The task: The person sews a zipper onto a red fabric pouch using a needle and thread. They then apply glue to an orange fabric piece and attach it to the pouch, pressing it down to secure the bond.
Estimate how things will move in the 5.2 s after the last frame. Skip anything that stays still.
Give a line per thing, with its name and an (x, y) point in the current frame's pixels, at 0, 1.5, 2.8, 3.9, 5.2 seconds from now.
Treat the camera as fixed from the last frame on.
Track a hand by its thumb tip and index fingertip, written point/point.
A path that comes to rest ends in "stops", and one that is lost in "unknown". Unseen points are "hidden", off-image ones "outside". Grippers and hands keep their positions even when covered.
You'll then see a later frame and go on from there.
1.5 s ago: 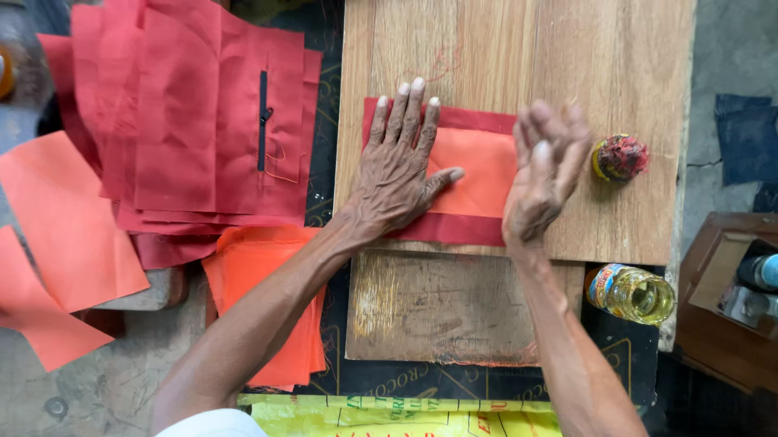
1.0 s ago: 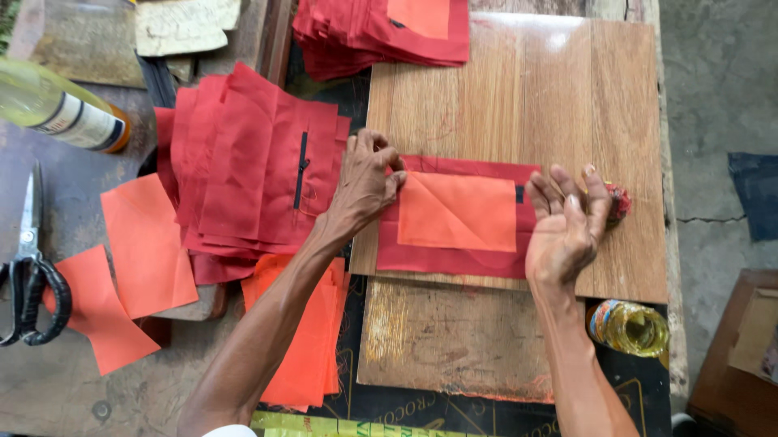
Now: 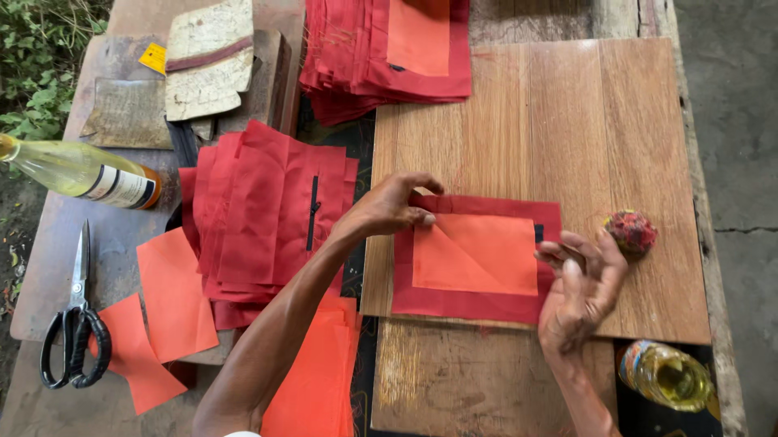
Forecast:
red fabric panel with orange patch: (477, 257) (362, 102) (362, 102) hidden hidden
red fabric panel with black zipper: (287, 212) (287, 212) (353, 271) (482, 301) (489, 292)
left hand: (433, 220)/(441, 192) (407, 265)/(370, 234) (300, 277)/(308, 265) (448, 319)/(447, 299) (458, 318)/(458, 301)
right hand: (571, 263)/(606, 234) (465, 317)/(460, 282) (478, 356)/(524, 319) (473, 260)/(473, 219) (467, 252)/(481, 168)

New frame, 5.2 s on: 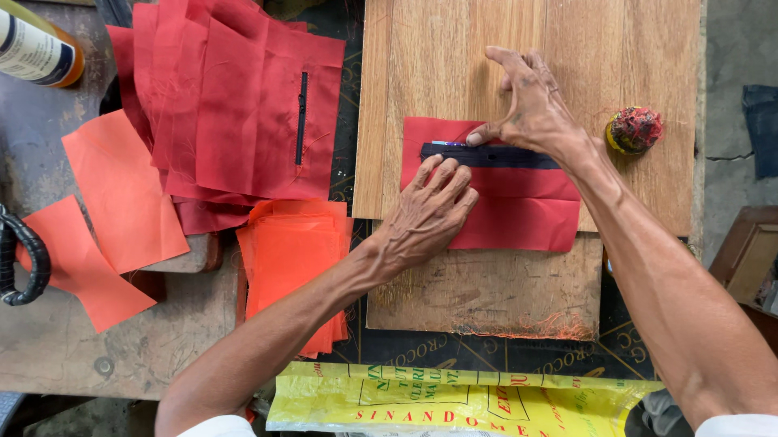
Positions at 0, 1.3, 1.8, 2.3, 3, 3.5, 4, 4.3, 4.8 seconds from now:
red fabric panel with black zipper: (492, 185) (490, 179) (488, 178) (491, 187) (488, 192) (487, 185) (483, 178) (482, 177) (483, 171)
left hand: (464, 209)/(465, 191) (463, 206)/(469, 185) (459, 213)/(469, 185) (467, 214)/(468, 188) (359, 126)/(354, 108) (419, 171)/(426, 141) (455, 92)/(451, 71) (454, 86)/(450, 80) (397, 67)/(397, 54)
right hand: (469, 145)/(491, 50) (455, 141)/(505, 36) (479, 140)/(509, 33) (502, 159)/(526, 105) (492, 173)/(522, 121) (498, 158)/(534, 109) (470, 168)/(510, 111) (469, 167)/(512, 107) (470, 163)/(511, 100)

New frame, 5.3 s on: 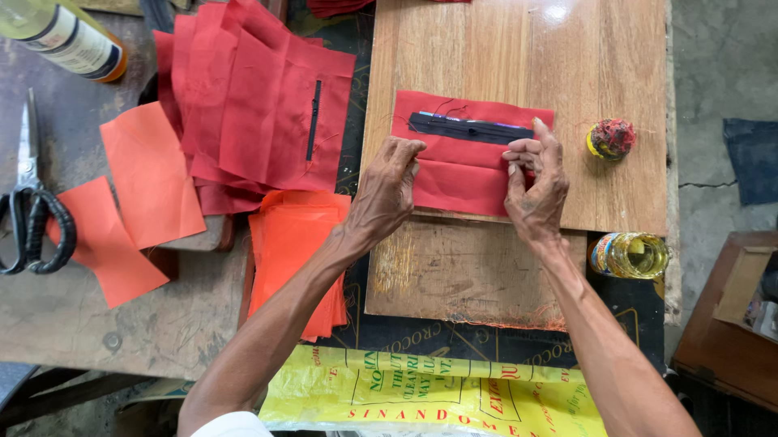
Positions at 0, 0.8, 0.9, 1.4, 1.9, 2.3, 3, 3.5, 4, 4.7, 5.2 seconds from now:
orange fabric piece: (295, 265) (317, 248) (317, 247) (350, 275) (473, 279) (531, 291) (522, 297) (572, 303) (535, 251) (538, 239) (538, 238)
left hand: (413, 162)/(420, 145) (306, 299)/(300, 291) (303, 297)/(299, 294) (320, 306)/(318, 311) (455, 272)/(472, 270) (517, 277)/(529, 251) (547, 319)/(524, 319) (568, 303)/(587, 300) (535, 252)/(549, 245) (538, 243)/(551, 235) (538, 244)/(552, 236)
right hand: (516, 164)/(537, 119) (502, 268)/(525, 237) (502, 271)/(526, 240) (510, 292)/(547, 251) (533, 327)/(566, 247) (556, 323)/(594, 228) (671, 303)/(634, 263) (681, 300)/(664, 265) (702, 321)/(665, 307) (568, 392)/(591, 324) (551, 390)/(574, 322)

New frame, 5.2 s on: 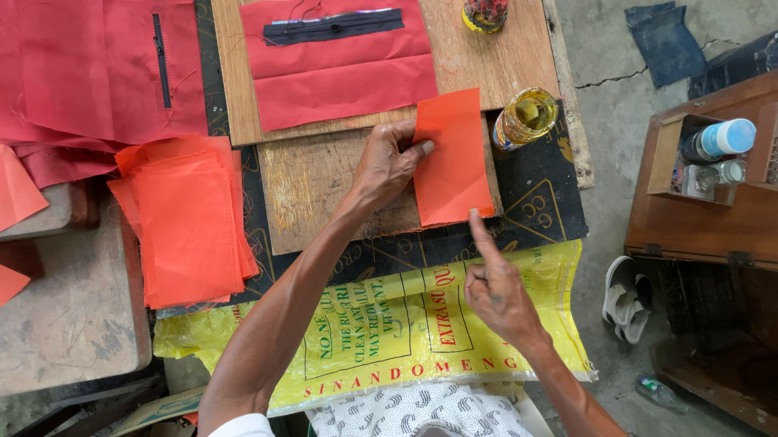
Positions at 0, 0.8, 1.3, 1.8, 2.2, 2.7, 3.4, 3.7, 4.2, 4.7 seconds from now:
orange fabric piece: (452, 158) (453, 163) (449, 171) (470, 186) (469, 188) (530, 196) (436, 189) (437, 186) (438, 190) (441, 196)
left hand: (430, 145)/(441, 134) (432, 146)/(439, 135) (434, 131)/(440, 102) (449, 151)/(480, 132) (438, 157)/(453, 161) (479, 205)/(532, 206) (405, 205)/(396, 168) (405, 211)/(396, 170) (402, 212)/(399, 175) (390, 207)/(389, 178)
right hand: (479, 286)/(480, 210) (501, 288)/(482, 220) (521, 273)/(503, 229) (564, 146)/(542, 145) (570, 137)/(540, 143) (575, 135)/(544, 146) (532, 243)/(520, 204) (494, 291)/(502, 216) (483, 292)/(490, 216) (450, 293)/(451, 227)

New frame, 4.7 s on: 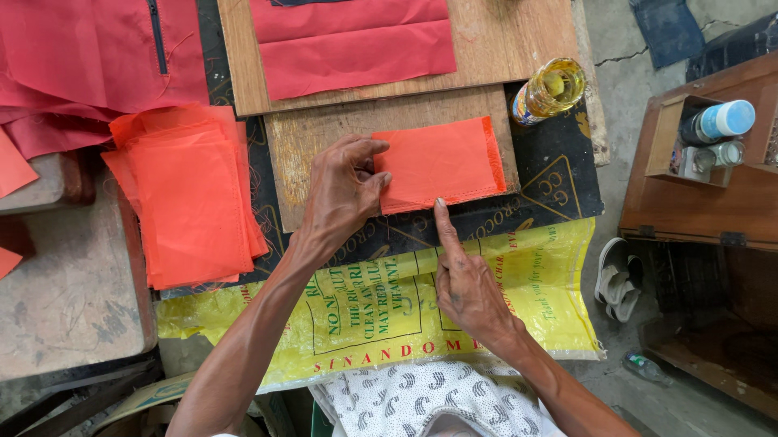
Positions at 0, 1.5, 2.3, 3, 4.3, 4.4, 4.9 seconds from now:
orange fabric piece: (439, 165) (439, 172) (446, 170) (430, 182) (565, 225) (531, 216) (456, 133)
left hand: (385, 177)/(384, 145) (394, 169)/(377, 118) (414, 161)/(401, 111) (421, 160)/(421, 150) (492, 256)/(556, 227) (475, 211)/(538, 168) (436, 139)/(441, 82)
right hand: (446, 267)/(449, 198) (501, 263)/(498, 198) (532, 264)/(513, 193) (574, 135)/(535, 109) (619, 148)/(576, 141) (633, 119)/(604, 106) (529, 247)/(525, 176)

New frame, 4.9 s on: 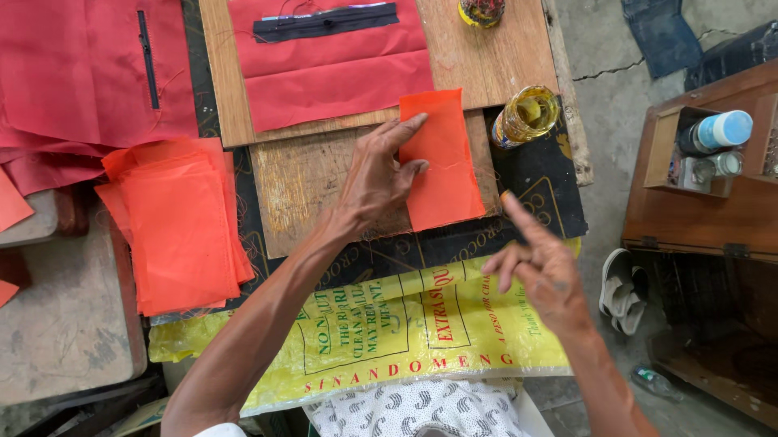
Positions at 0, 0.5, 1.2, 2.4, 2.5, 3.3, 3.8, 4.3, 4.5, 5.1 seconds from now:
orange fabric piece: (440, 160) (436, 161) (437, 160) (433, 179) (434, 180) (444, 198) (595, 241) (435, 186) (425, 188) (432, 198)
left hand: (421, 166)/(423, 113) (415, 165)/(422, 111) (414, 164)/(423, 110) (426, 150)/(406, 117) (424, 148)/(410, 123) (420, 165)/(412, 171) (569, 220)/(569, 220) (396, 181)/(393, 161) (389, 184)/(388, 166) (385, 190)/(379, 162)
right hand: (517, 270)/(509, 200) (486, 291)/(478, 211) (445, 293)/(417, 223) (570, 149)/(538, 149) (553, 160)/(537, 151) (557, 158)/(543, 154) (631, 207)/(612, 184) (525, 266)/(517, 210) (488, 285)/(486, 214) (470, 302)/(471, 225)

